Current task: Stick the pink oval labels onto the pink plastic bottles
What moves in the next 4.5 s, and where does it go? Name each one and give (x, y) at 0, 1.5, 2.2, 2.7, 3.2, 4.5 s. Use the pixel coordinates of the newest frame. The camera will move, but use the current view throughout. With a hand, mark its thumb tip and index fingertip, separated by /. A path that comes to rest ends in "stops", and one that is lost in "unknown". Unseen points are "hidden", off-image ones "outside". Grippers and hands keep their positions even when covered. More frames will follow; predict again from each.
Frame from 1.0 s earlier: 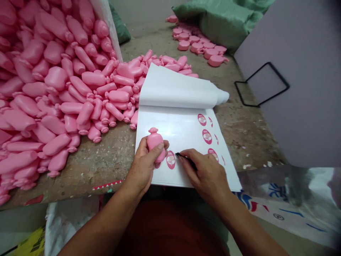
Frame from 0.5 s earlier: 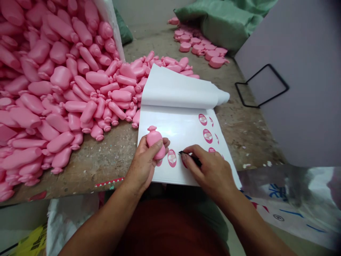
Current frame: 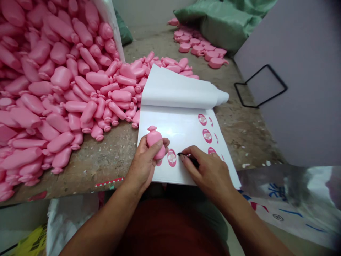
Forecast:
black tweezers: (190, 159) hidden (194, 154) (187, 151) (183, 160) (176, 158)
pink plastic bottle: (155, 143) (169, 155) (166, 155) hidden hidden hidden
left hand: (163, 139)/(159, 137) (159, 135)/(173, 138) (184, 173)/(173, 141) (83, 162)/(92, 150) (96, 125)/(97, 115) (139, 135)/(132, 123)
right hand: (184, 156)/(182, 155) (177, 152)/(176, 149) (182, 149)/(179, 144) (178, 153)/(178, 150) (177, 156)/(173, 156) (171, 153)/(167, 154)

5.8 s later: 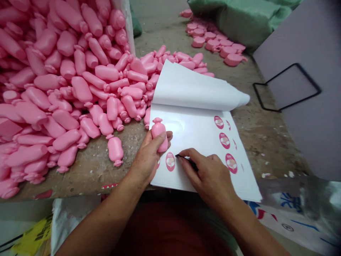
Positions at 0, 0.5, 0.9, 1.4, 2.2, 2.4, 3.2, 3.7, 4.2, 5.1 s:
black tweezers: (189, 162) (187, 162) (186, 161) (187, 164) hidden hidden hidden (208, 157) (202, 160) (176, 159)
pink plastic bottle: (159, 136) (159, 136) (159, 136) (157, 136) (175, 153) (178, 160) (182, 165) (182, 170) hidden hidden
pink plastic bottle: (115, 150) (115, 150) (115, 150) (115, 150) (115, 150) (115, 150) (115, 150) (115, 150) (115, 150) (130, 147)
pink oval label: (170, 161) (170, 161) (170, 161) (170, 161) (183, 165) (182, 167) (185, 169) (183, 173) hidden hidden
left hand: (165, 133)/(164, 127) (165, 133)/(163, 125) (165, 132)/(165, 127) (160, 131)/(161, 126) (170, 140)/(178, 136) (165, 137)/(184, 141) (185, 153)/(189, 145) (211, 199)/(189, 150) (108, 165)/(106, 154) (134, 147)/(135, 139)
right hand: (182, 156)/(178, 158) (183, 156)/(180, 160) (179, 155)/(178, 159) (182, 157)/(181, 159) (190, 157)/(186, 150) (190, 159)/(186, 152) (191, 160)/(186, 154) (190, 157)/(190, 145) (185, 159)/(186, 151) (169, 155)/(166, 155)

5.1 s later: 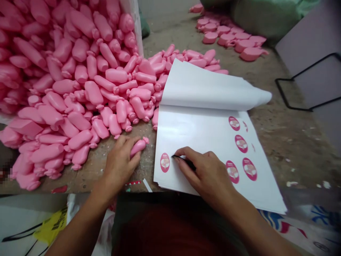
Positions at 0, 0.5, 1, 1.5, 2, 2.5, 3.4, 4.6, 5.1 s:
pink plastic bottle: (138, 147) (165, 133) (168, 135) (168, 135) (167, 135) (168, 135) (167, 136) stops
left hand: (142, 148)/(143, 139) (170, 128)/(168, 122) (172, 129)/(170, 124) (172, 130)/(170, 125) (171, 129)/(169, 124) stops
right hand: (178, 157)/(175, 157) (177, 154)/(174, 157) (180, 156)/(178, 159) (178, 155)/(177, 160) (179, 156)/(178, 160) (177, 156)/(177, 162) (178, 158)/(177, 163) (172, 154)/(179, 161) (178, 158)/(183, 161)

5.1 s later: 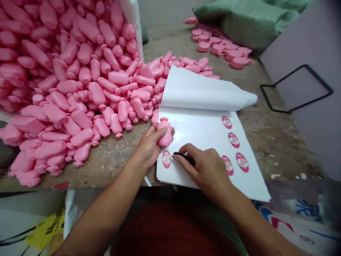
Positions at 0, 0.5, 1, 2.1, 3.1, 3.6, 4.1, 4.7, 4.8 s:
black tweezers: (186, 158) (184, 161) hidden hidden (214, 161) (219, 154) (237, 169) stops
pink plastic bottle: (164, 132) (164, 133) (175, 150) (183, 156) (118, 206) hidden hidden hidden hidden
pink plastic bottle: (116, 124) (116, 124) (116, 124) (116, 124) (116, 124) (114, 125) (151, 131) (205, 142) (205, 141)
pink oval label: (166, 159) (165, 161) (181, 159) (184, 161) (117, 214) hidden hidden hidden hidden
left hand: (168, 127)/(167, 123) (168, 127)/(168, 121) (172, 135)/(178, 133) (182, 144)/(184, 140) (116, 231)/(126, 180) (113, 126)/(120, 122) (166, 137)/(159, 134) (219, 142)/(207, 137) (219, 142)/(207, 135)
right hand: (176, 154)/(181, 156) (171, 157)/(180, 164) (187, 151)/(180, 143) (190, 152)/(184, 148) (193, 159)/(193, 143) (216, 156)/(208, 151) (226, 163)/(220, 163) (230, 162)/(223, 165) (230, 162)/(223, 164)

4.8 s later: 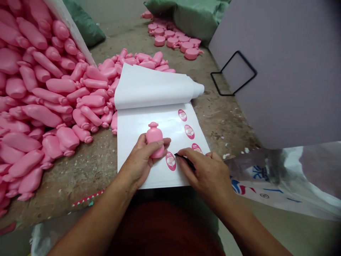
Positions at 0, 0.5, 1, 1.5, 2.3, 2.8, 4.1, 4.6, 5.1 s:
black tweezers: (187, 161) (187, 158) (187, 160) hidden hidden hidden (183, 166) (196, 156) (207, 148)
pink plastic bottle: (155, 141) (152, 141) (151, 141) (162, 156) (162, 161) (161, 162) (113, 208) hidden hidden
pink plastic bottle: (26, 164) (26, 164) (26, 164) (26, 164) (26, 164) (26, 164) (26, 164) (71, 154) (114, 145)
pink oval label: (170, 161) (170, 161) (170, 161) (171, 166) (165, 164) (163, 162) (118, 208) hidden hidden
left hand: (165, 140)/(159, 134) (159, 140)/(157, 133) (152, 135)/(155, 133) (151, 137)/(166, 138) (156, 146)/(165, 141) (169, 156)/(167, 145) (122, 234)/(126, 194) (21, 171)/(16, 175) (114, 148)/(114, 131)
right hand: (180, 155)/(178, 158) (178, 154)/(176, 155) (174, 156)/(184, 163) (176, 158)/(188, 167) (169, 155)/(179, 164) (168, 156)/(178, 165) (164, 168)/(171, 163) unknown

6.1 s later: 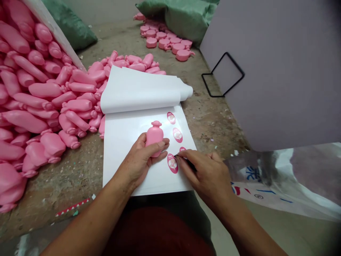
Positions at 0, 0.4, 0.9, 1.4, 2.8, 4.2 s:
pink plastic bottle: (155, 139) (153, 139) (155, 140) (153, 140) (173, 191) (151, 164)
pink oval label: (173, 164) (173, 164) (173, 164) (173, 164) (173, 164) (161, 184)
left hand: (166, 142)/(160, 134) (165, 143)/(159, 134) (166, 142)/(160, 136) (163, 142)/(158, 137) (162, 192)/(176, 177) (147, 161)/(153, 151)
right hand: (179, 155)/(178, 161) (185, 157)/(181, 158) (182, 155)/(180, 160) (180, 156)/(176, 157) (182, 161)/(179, 165) (166, 172)/(164, 161)

